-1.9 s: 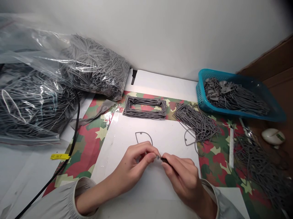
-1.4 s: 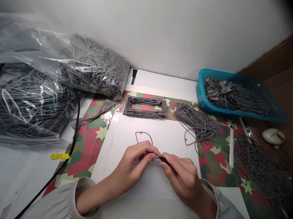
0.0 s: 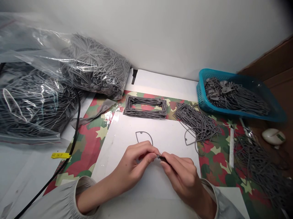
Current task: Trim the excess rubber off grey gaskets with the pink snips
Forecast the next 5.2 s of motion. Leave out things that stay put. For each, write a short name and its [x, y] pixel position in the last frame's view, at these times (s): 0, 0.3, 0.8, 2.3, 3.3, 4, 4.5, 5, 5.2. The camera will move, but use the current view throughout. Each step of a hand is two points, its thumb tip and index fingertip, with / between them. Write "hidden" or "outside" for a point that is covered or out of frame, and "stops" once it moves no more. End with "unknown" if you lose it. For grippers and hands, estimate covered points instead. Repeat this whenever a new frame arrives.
snips with dark blades: [165, 161] [165, 161] [165, 161] [165, 161] [177, 162] [173, 161] [186, 145] [192, 142] [189, 141]
grey rubber gasket: [146, 145] [147, 145] [147, 145] [147, 145] [147, 144] [147, 147] [163, 147] [161, 141] [156, 136]
left hand: [154, 152]/[158, 161] [154, 152]/[158, 162] [155, 152]/[158, 162] [155, 153]/[158, 163] [156, 152]/[159, 154] [154, 158]/[158, 161] [149, 142]/[147, 140] [145, 135]/[144, 130] [138, 126]/[139, 123]
right hand: [164, 163]/[158, 159] [164, 164]/[158, 159] [164, 164]/[159, 161] [164, 165]/[158, 160] [166, 161]/[167, 160] [156, 162]/[159, 161] [178, 141]/[172, 144] [190, 135]/[180, 135] [183, 138]/[176, 134]

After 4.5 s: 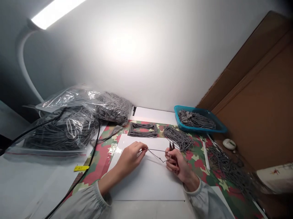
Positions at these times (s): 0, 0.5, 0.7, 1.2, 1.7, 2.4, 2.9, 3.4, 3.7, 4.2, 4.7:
snips with dark blades: [172, 151] [176, 149] [174, 148] [165, 124] [158, 122] [161, 119] [158, 121] [155, 126] [155, 127] [166, 118] [168, 123]
grey rubber gasket: [157, 155] [156, 150] [152, 147] [145, 127] [143, 126] [144, 125] [143, 127] hidden hidden hidden hidden
left hand: [148, 150]/[146, 150] [145, 144]/[144, 143] [140, 139]/[140, 138] [135, 124]/[132, 122] [133, 125]/[129, 122] [133, 124]/[129, 122] [132, 125]/[128, 122] [136, 128]/[133, 125] [134, 129]/[131, 125] [136, 126]/[132, 124] [137, 124]/[135, 122]
right hand: [167, 149]/[163, 153] [174, 144]/[168, 145] [169, 146]/[165, 146] [157, 123]/[157, 122] [153, 122]/[155, 121] [153, 121]/[154, 120] [152, 122]/[154, 121] [151, 128]/[152, 127] [151, 130]/[152, 128] [159, 124]/[161, 123] [164, 126]/[164, 125]

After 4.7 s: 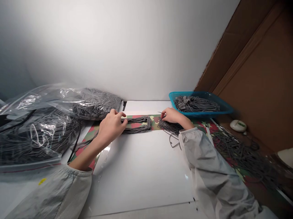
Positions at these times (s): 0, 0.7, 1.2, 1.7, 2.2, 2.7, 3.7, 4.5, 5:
snips with dark blades: [163, 113] [183, 92] [215, 69] [237, 62] [240, 60] [286, 51] [209, 71] [163, 132] [169, 145]
grey rubber gasket: hidden [177, 117] [186, 98] [196, 97] [196, 97] [226, 83] [185, 97] [136, 154] [141, 159]
left hand: [125, 119]/[124, 117] [126, 119]/[125, 118] [129, 120]/[129, 118] [144, 123]/[146, 120] [185, 126]/[182, 126] [169, 121]/[167, 117] [176, 114]/[176, 108] [124, 128]/[127, 130] [119, 151]/[124, 149]
right hand: [159, 117]/[160, 116] [175, 99]/[176, 100] [195, 72]/[199, 73] [212, 58]/[213, 64] [211, 56]/[211, 63] [250, 44]/[256, 50] [187, 78]/[191, 82] [147, 138]/[154, 138] [161, 147]/[163, 152]

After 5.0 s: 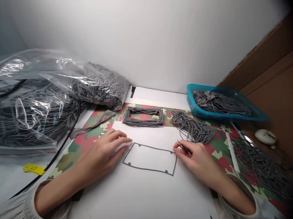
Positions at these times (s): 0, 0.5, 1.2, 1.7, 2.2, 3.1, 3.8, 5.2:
snips with dark blades: [185, 148] [186, 157] [187, 162] [205, 171] [192, 163] [183, 159] [189, 147] [162, 113]
grey rubber gasket: [150, 159] [149, 160] [148, 163] [152, 157] [152, 157] [152, 157] [152, 154] [145, 115]
left hand: [125, 146]/[131, 144] [126, 150]/[135, 146] [128, 153]/[131, 153] [121, 166]/[126, 167] [119, 152]/[125, 152] [127, 153]/[133, 144] [128, 144]/[130, 146] [135, 116]/[133, 119]
right hand: [175, 148]/[176, 154] [178, 156]/[176, 157] [179, 158]/[174, 160] [188, 162]/[185, 166] [184, 157]/[178, 156] [177, 154]/[172, 151] [178, 141]/[178, 145] [156, 113]/[159, 117]

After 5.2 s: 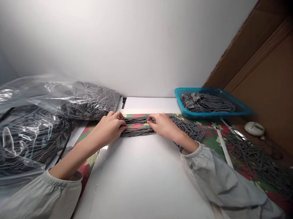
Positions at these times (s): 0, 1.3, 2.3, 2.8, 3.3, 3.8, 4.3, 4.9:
snips with dark blades: [152, 120] [153, 120] [152, 121] [160, 112] [170, 108] [182, 104] [220, 81] [221, 98]
grey rubber gasket: hidden hidden hidden hidden hidden [180, 125] [196, 104] [190, 136]
grey rubber gasket: hidden hidden hidden hidden hidden hidden [191, 139] [185, 174]
left hand: [126, 126]/[125, 129] [124, 126]/[117, 131] [123, 127]/[121, 129] [123, 124]/[122, 126] [124, 119]/[124, 116] [120, 146]/[126, 142] stops
right hand: [147, 121]/[150, 125] [146, 124]/[148, 121] [147, 124]/[148, 120] [153, 116]/[152, 117] [170, 120]/[172, 119] [178, 111]/[180, 113] [195, 80]/[200, 85] [187, 94]/[194, 99]

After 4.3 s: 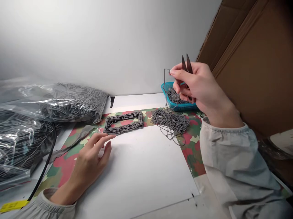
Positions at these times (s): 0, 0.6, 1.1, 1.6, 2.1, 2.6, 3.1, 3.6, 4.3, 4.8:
snips with dark blades: [188, 72] [177, 84] [135, 107] [209, 56] [180, 95] [167, 113] [160, 122] [154, 154] [160, 155] [168, 148]
grey rubber gasket: [172, 94] [159, 119] [116, 140] [177, 84] [170, 113] hidden hidden hidden hidden hidden
grey rubber gasket: [172, 127] [159, 152] [119, 173] [145, 139] [136, 151] [135, 151] [135, 151] [138, 151] [136, 166] [133, 163]
left hand: [109, 142]/[115, 138] [108, 143]/[114, 137] [133, 166]/[138, 148] [127, 160]/[136, 163] [121, 155]/[125, 156] [109, 149]/[119, 145] [109, 154]/[123, 149] [121, 162]/[123, 168] [132, 181]/[128, 191] [119, 168]/[118, 176]
right hand: [168, 72]/[172, 76] [152, 83]/[158, 87] [97, 110]/[120, 115] [186, 50]/[187, 57] [171, 98]/[173, 102] [161, 124]/[163, 124] [161, 129]/[161, 131] [161, 152]/[155, 156] [157, 154]/[150, 153] [162, 147]/[163, 151]

